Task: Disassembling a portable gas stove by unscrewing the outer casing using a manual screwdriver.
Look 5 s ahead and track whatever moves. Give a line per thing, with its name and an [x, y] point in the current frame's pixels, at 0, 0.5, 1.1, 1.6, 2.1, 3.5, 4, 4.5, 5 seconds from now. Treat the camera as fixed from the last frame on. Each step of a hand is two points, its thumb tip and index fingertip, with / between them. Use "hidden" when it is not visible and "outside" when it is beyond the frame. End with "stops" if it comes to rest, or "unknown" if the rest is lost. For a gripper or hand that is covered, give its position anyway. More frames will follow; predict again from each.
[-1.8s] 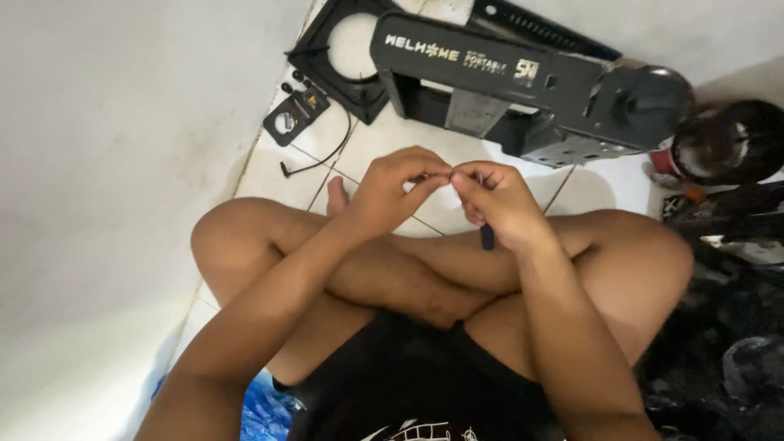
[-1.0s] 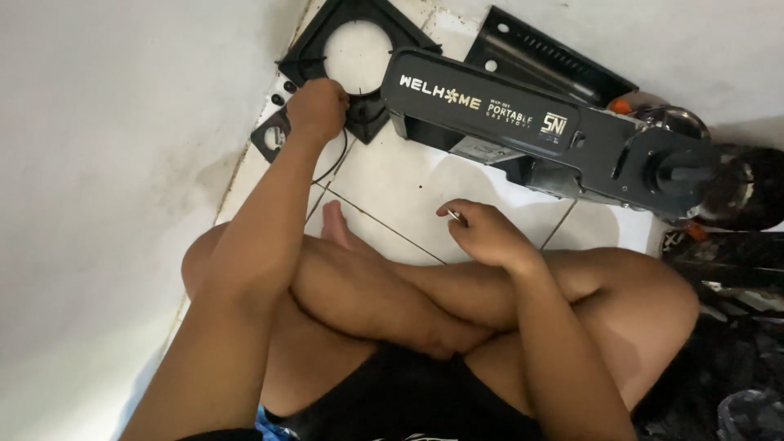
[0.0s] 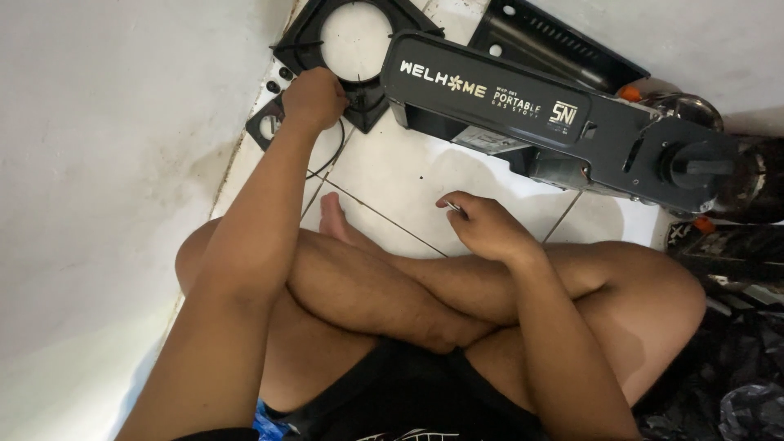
black portable gas stove body: [555, 123] [555, 123] [555, 123] [501, 123] [496, 129] [489, 121] [486, 121] stops
black-handled screwdriver: [462, 213] [464, 217] [518, 218] [569, 213] [625, 212] [624, 193] [617, 194] [616, 198] [625, 198]
left hand: [338, 104]/[338, 105] [339, 95]/[339, 98] [500, 152]/[514, 69] [447, 161]/[471, 116] [540, 152]/[481, 101] [697, 102]/[659, 59] [692, 101]/[651, 60] [692, 104]/[667, 60] [687, 105]/[662, 56]
right hand: [456, 217]/[439, 209] [466, 229]/[448, 211] [510, 225]/[512, 201] [559, 220]/[567, 190] [615, 214]/[612, 191] [617, 208]/[628, 164] [613, 208]/[617, 171] [629, 204]/[616, 172] [613, 202]/[620, 173]

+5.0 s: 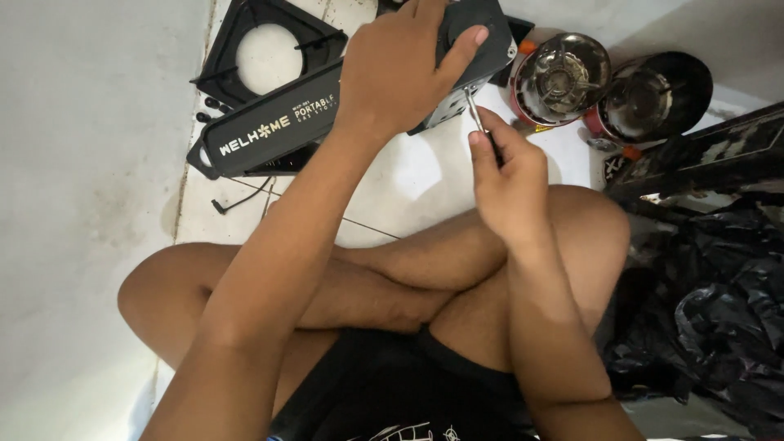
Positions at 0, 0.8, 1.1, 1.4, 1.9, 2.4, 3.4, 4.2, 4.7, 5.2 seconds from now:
black-handled screwdriver: [486, 135] [487, 135] [484, 133] [484, 137] [495, 134] [494, 135] [492, 135] [477, 162] [474, 170] [482, 161]
left hand: [476, 32]/outside [471, 32]/[434, 14] [472, 33]/outside [472, 34]/[433, 18] [474, 31]/[435, 16] [474, 32]/[437, 13] [474, 31]/[441, 22] [473, 33]/[439, 20] [472, 33]/[434, 22] [478, 57]/[445, 12]
right hand: [474, 142]/[476, 114] [492, 135]/[510, 113] [498, 127]/[496, 111] [469, 145]/[477, 132] [485, 144]/[527, 95] [486, 145]/[522, 103] [477, 147]/[513, 97] [473, 108]/[467, 98] [475, 101]/[466, 104] [519, 77]/[503, 75]

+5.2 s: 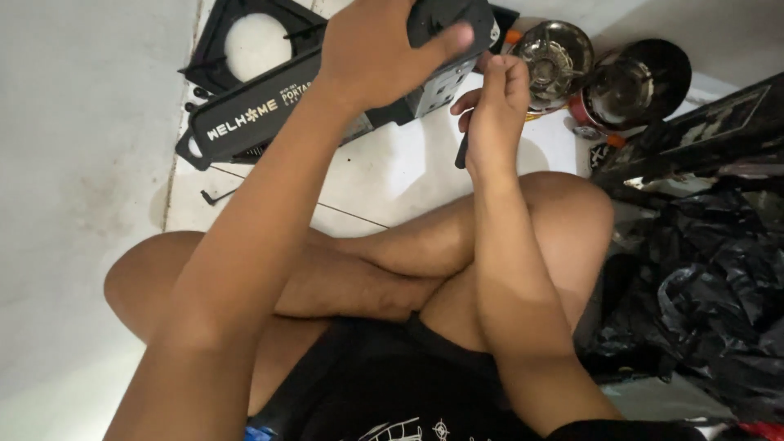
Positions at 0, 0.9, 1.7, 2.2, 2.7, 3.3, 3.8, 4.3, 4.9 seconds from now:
black portable gas stove body: [337, 88] [351, 84] [395, 63] [395, 63] [395, 63] [395, 63] [395, 63] [374, 78] [347, 88]
black-handled screwdriver: [466, 145] [470, 147] [489, 176] [365, 200] [359, 195] [359, 202] [374, 181] [415, 158] [406, 159]
left hand: [460, 39]/outside [467, 76]/[454, 2] [493, 137]/[499, 89] [318, 212]/[314, 207] [224, 130]/[226, 121] [232, 127]/[236, 122] [181, 71]/[174, 26] [260, 123]/[247, 84] [325, 181]/[304, 159]
right hand: [499, 62]/[484, 62] [512, 75]/[498, 75] [544, 134]/[535, 137] [334, 197]/[330, 200] [344, 203]/[336, 190] [353, 209]/[350, 201] [374, 193]/[369, 179] [413, 172]/[410, 141] [398, 169]/[396, 146]

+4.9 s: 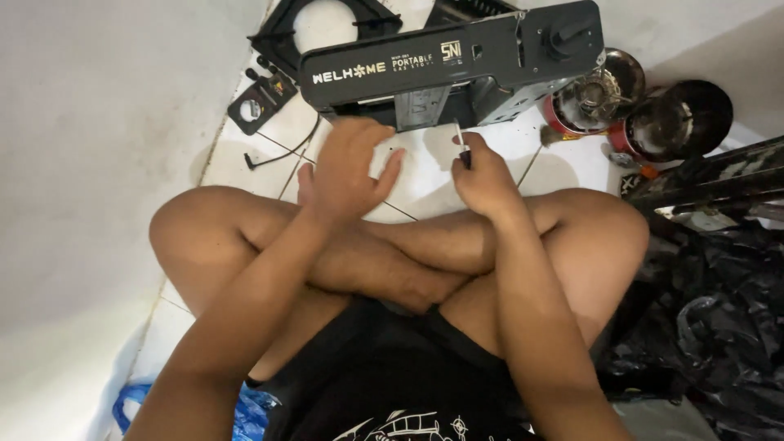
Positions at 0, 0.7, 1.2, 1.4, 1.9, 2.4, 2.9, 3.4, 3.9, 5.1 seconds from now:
black portable gas stove body: [450, 70] [457, 76] [467, 78] [465, 78] [465, 77] [465, 73] [460, 70] [467, 65] [470, 69] [476, 66]
black-handled screwdriver: [466, 154] [448, 142] [447, 141] [447, 142] [445, 155] [445, 147] [443, 146] [445, 135] [445, 152] [446, 138]
left hand: [404, 152]/[391, 127] [430, 117]/[415, 95] [427, 118]/[418, 97] [425, 119]/[418, 94] [427, 118]/[421, 94] [426, 112]/[424, 105] [422, 112]/[430, 122] [423, 109]/[422, 101] [424, 110]/[427, 97] [425, 107]/[423, 104]
right hand: [457, 161]/[457, 142] [446, 142]/[438, 140] [443, 138]/[436, 136] [442, 139]/[435, 137] [448, 134]/[431, 124] [432, 141]/[433, 127] [452, 128]/[429, 115] [436, 132]/[436, 130] [441, 144]/[437, 124] [440, 139]/[446, 117]

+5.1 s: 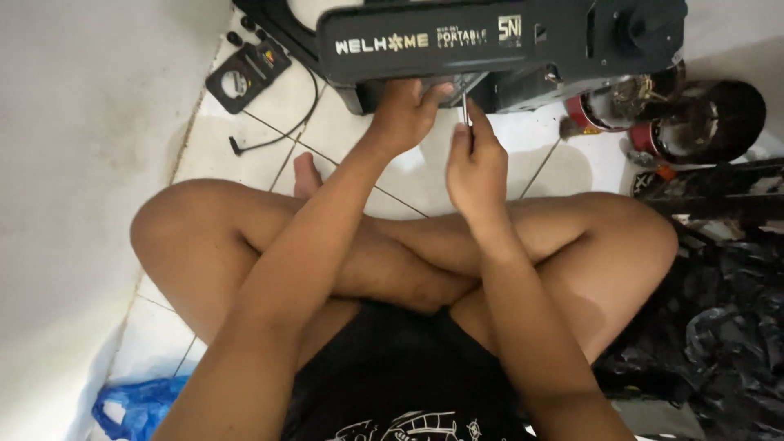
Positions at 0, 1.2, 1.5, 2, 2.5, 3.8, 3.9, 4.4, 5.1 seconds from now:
black portable gas stove body: [503, 47] [502, 51] [499, 51] [499, 52] [497, 54] [508, 65] stops
black-handled screwdriver: [468, 130] [461, 148] [461, 145] [459, 145] [455, 145] [463, 164] [460, 162] stops
left hand: [443, 90]/[438, 86] [444, 94]/[445, 85] [442, 92]/[435, 95] [442, 94]/[440, 71] [442, 97]/[443, 79] [461, 113]/[451, 104] [463, 112]/[450, 107] [460, 113]/[451, 108] [456, 127]/[453, 109]
right hand: [461, 131]/[468, 105] [463, 118]/[463, 103] [470, 122]/[470, 114] [463, 127]/[472, 116] [457, 126]/[466, 117] [476, 106]/[476, 124] [472, 104]/[470, 118] [470, 107]/[467, 121] [471, 109]/[462, 117]

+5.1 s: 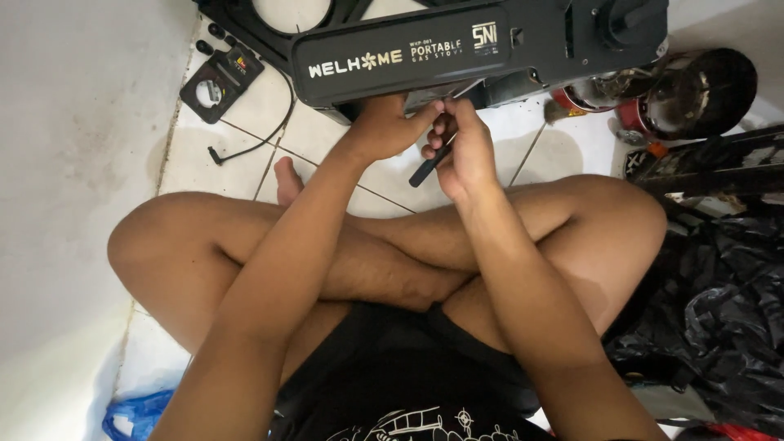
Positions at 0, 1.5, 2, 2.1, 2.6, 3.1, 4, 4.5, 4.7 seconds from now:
black-handled screwdriver: [437, 157] [419, 196] [385, 172] [390, 175] [388, 176] [395, 160] [330, 173] [321, 172] [320, 173]
left hand: [434, 119]/[431, 99] [277, 113]/[288, 109] [255, 44]/[265, 37] [258, 48]/[267, 40] [255, 52]/[272, 42] [259, 41]/[265, 22] [310, 43]/[328, 26] [316, 50]/[323, 14] [316, 52]/[322, 19]
right hand: [447, 99]/[439, 108] [387, 181]/[378, 183] [380, 182]/[375, 184] [384, 182]/[387, 184] [379, 180]/[387, 188] [398, 175]/[391, 141] [330, 159]/[314, 138] [320, 155]/[309, 138] [319, 155]/[308, 138]

